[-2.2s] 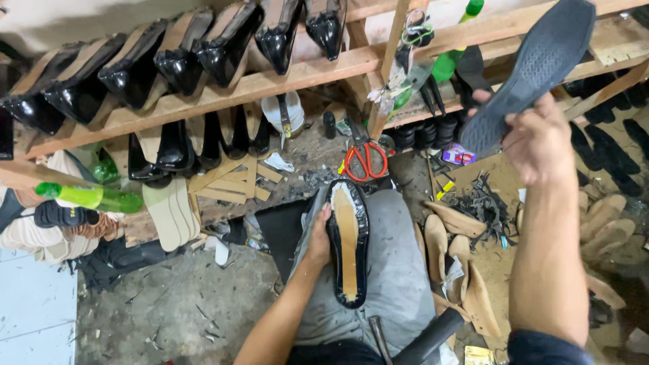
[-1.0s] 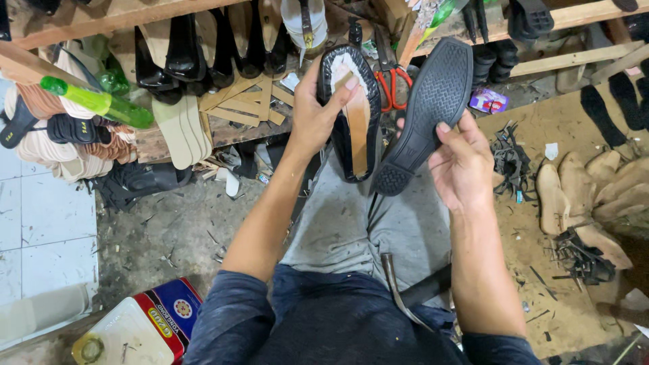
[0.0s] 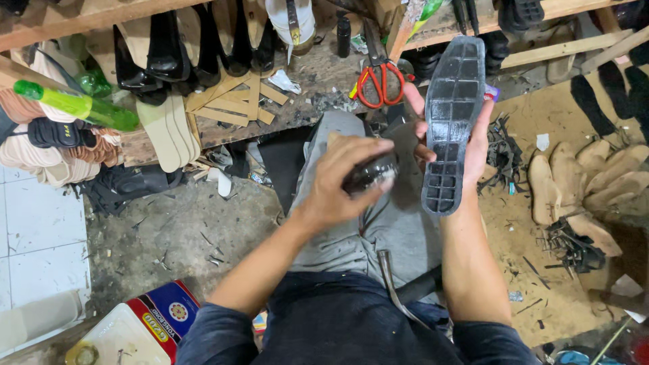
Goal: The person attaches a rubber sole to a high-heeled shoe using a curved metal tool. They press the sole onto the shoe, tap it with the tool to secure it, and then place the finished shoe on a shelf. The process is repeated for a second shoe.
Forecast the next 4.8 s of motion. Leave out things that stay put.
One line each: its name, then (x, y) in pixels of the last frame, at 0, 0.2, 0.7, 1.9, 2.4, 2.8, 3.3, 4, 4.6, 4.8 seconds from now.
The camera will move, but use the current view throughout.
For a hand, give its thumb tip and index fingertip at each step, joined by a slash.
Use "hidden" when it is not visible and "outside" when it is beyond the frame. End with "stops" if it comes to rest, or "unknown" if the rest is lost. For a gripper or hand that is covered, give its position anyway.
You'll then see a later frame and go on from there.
glossy black shoe on a wooden last: (369, 174) (379, 228) (379, 230) (339, 143) (344, 145) (345, 145) (346, 155) (318, 161) (314, 152) (315, 146)
black rubber sole: (452, 124) (452, 126) (454, 130) (363, 160) (364, 162) (364, 162) (356, 173) (325, 172) (319, 162) (321, 156)
left hand: (386, 188)/(387, 151) (396, 269)/(423, 261) (394, 275)/(423, 274) (359, 125)/(350, 85) (360, 125)/(355, 91) (358, 125)/(358, 91) (351, 145)/(348, 108) (300, 120)/(300, 107) (288, 117)/(287, 98) (317, 150)/(296, 113)
right hand: (496, 100)/(437, 82) (491, 100)/(440, 85) (491, 106)/(443, 91) (374, 153)/(377, 147) (375, 152)/(378, 146) (376, 152)/(379, 147) (366, 163)/(370, 163) (333, 168)/(342, 179) (327, 156)/(339, 176) (330, 152)/(342, 173)

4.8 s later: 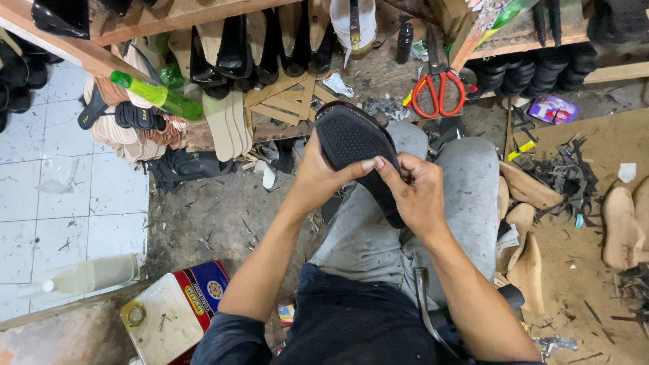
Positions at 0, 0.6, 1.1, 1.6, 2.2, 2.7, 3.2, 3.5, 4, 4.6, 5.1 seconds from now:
glossy black shoe on a wooden last: (365, 154) (423, 163) (421, 235) (413, 241) (413, 232) (416, 227) (410, 250) (409, 250) (465, 175) (454, 176) (426, 164)
black rubber sole: (369, 164) (435, 166) (426, 251) (412, 247) (412, 239) (415, 235) (406, 264) (405, 268) (461, 203) (451, 206) (422, 187)
left hand: (366, 158)/(350, 120) (393, 167)/(380, 152) (401, 253)/(392, 234) (408, 224)/(407, 198) (409, 217)/(405, 198) (419, 213)/(416, 173) (423, 235)/(426, 194) (421, 243)/(426, 193) (469, 217)/(491, 166) (465, 218)/(487, 182) (422, 199)/(428, 157)
right hand: (379, 162)/(389, 183) (489, 215)/(482, 197) (434, 237)/(453, 215) (423, 239)/(445, 211) (421, 237)/(444, 208) (427, 232)/(477, 157) (418, 268)/(461, 193) (413, 268)/(458, 191) (459, 206)/(501, 187) (459, 208)/(488, 197) (418, 196)/(445, 180)

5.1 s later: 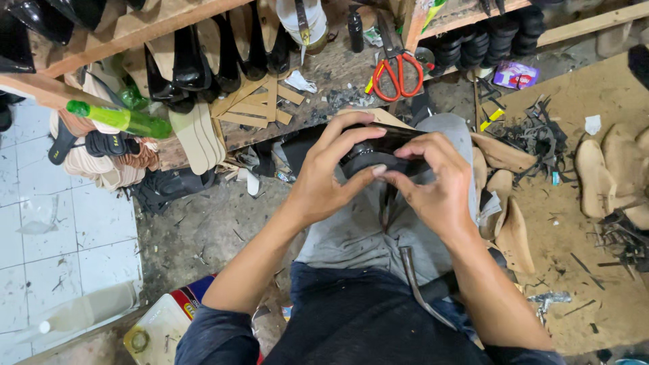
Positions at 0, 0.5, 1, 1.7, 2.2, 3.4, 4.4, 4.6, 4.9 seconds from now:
glossy black shoe on a wooden last: (383, 142) (385, 143) (396, 150) (393, 151) (399, 151) (389, 160) (387, 163) (392, 153) (403, 123)
black rubber sole: (383, 164) (386, 164) (397, 165) (395, 171) (403, 171) (389, 177) (387, 177) (393, 169) (408, 139)
left hand: (384, 176)/(381, 133) (367, 165)/(358, 137) (377, 170)/(363, 138) (379, 172)/(370, 143) (400, 172)/(391, 142) (431, 176)/(436, 149) (435, 179)/(434, 149) (438, 163)/(435, 132) (400, 153)/(387, 109)
right hand: (384, 174)/(404, 154) (380, 177)/(401, 140) (390, 171)/(401, 161) (408, 176)/(415, 158) (422, 177)/(434, 154) (440, 176)/(452, 154) (448, 171)/(448, 157) (442, 155)/(456, 127) (409, 159)/(453, 86)

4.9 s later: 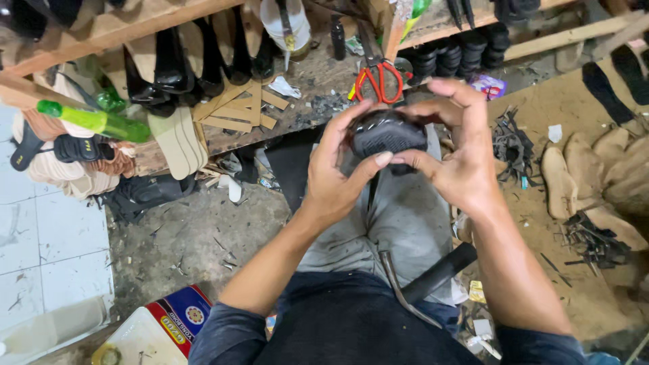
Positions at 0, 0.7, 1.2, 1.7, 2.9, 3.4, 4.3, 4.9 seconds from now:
glossy black shoe on a wooden last: (386, 127) (368, 165) (366, 166) (368, 167) (358, 161) (358, 164) (370, 169) (367, 169)
black rubber sole: (390, 142) (367, 183) (369, 182) (372, 185) (359, 180) (359, 183) (374, 185) (371, 184)
left hand: (384, 155)/(371, 113) (377, 187)/(373, 157) (365, 187)/(361, 159) (370, 187)/(364, 163) (329, 187)/(326, 160) (343, 184)/(337, 163) (381, 191)/(372, 179) (381, 188)/(370, 178)
right hand: (391, 161)/(431, 92) (380, 183)/(388, 172) (373, 186)/(390, 169) (378, 182)/(394, 169) (354, 186)/(362, 174) (353, 185)/(360, 175) (410, 189)/(420, 169) (396, 186)/(399, 159)

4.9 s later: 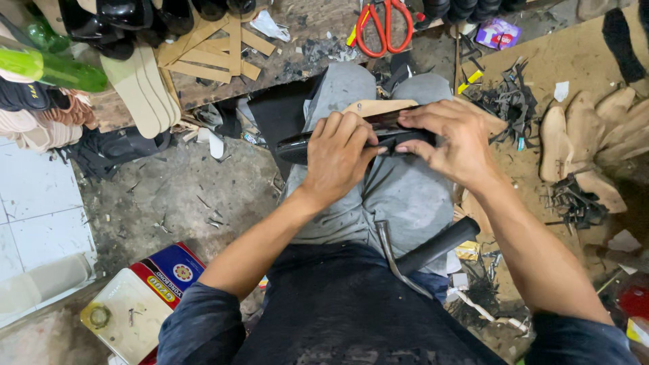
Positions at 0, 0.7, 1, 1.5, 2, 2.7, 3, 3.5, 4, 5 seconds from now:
glossy black shoe on a wooden last: (367, 130) (363, 131) (368, 128) (368, 128) (365, 128) (364, 126) (369, 121) (336, 131) (345, 124) (353, 173)
black rubber sole: (371, 148) (367, 148) (375, 144) (372, 146) (368, 146) (365, 146) (369, 138) (340, 127) (347, 122) (378, 171)
left hand: (382, 152)/(371, 142) (383, 152)/(371, 142) (378, 151)/(374, 134) (363, 152)/(356, 143) (364, 146)/(358, 99) (340, 145)/(335, 118) (332, 131)/(336, 111) (260, 76)/(309, 52) (277, 50)/(340, 30) (353, 93)/(372, 79)
right hand: (399, 150)/(405, 120) (401, 146)/(412, 122) (400, 148)/(397, 121) (381, 145)/(391, 132) (382, 145)/(383, 113) (388, 146)/(384, 111) (391, 142)/(386, 105) (366, 180)/(372, 134) (353, 206)/(380, 141) (425, 272)/(406, 251)

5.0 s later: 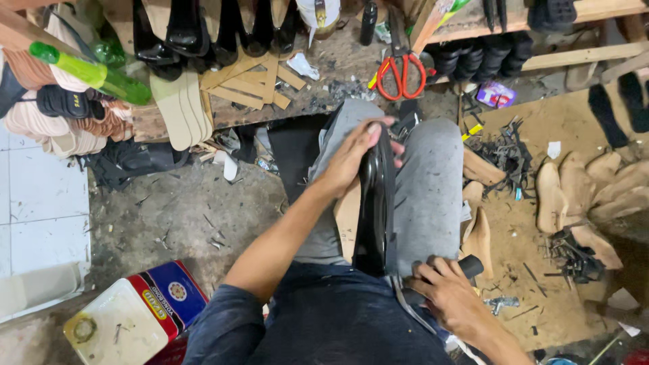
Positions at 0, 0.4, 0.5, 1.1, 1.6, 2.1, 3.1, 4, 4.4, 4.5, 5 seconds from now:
glossy black shoe on a wooden last: (367, 203) (368, 223) (365, 224) (371, 218) (365, 215) (374, 213) (375, 205) (374, 205) (369, 202) stops
black rubber sole: (390, 203) (390, 224) (387, 224) (393, 214) (386, 210) (395, 208) (395, 199) (393, 197) (390, 198) stops
curved metal hammer with black handle: (431, 288) (483, 282) (467, 277) (472, 209) (472, 208) (472, 206) (465, 198) (469, 184) (468, 189) (468, 190) (466, 201)
left hand: (374, 131)/(390, 122) (388, 153)/(399, 160) (386, 144)/(399, 157) (390, 130)/(407, 154) (379, 129)/(396, 153) (393, 129)/(408, 152) (390, 123)/(406, 147) (389, 125)/(405, 149) (385, 126)/(400, 151) stops
right hand: (429, 309)/(411, 286) (451, 274)/(461, 265) (441, 268)/(446, 253) (451, 189)/(458, 172) (444, 208)/(447, 194) (454, 197)/(459, 183) (449, 183)/(454, 171) (456, 174)/(460, 164) (450, 178)/(457, 164) (448, 179)/(455, 164) (446, 181)/(454, 166)

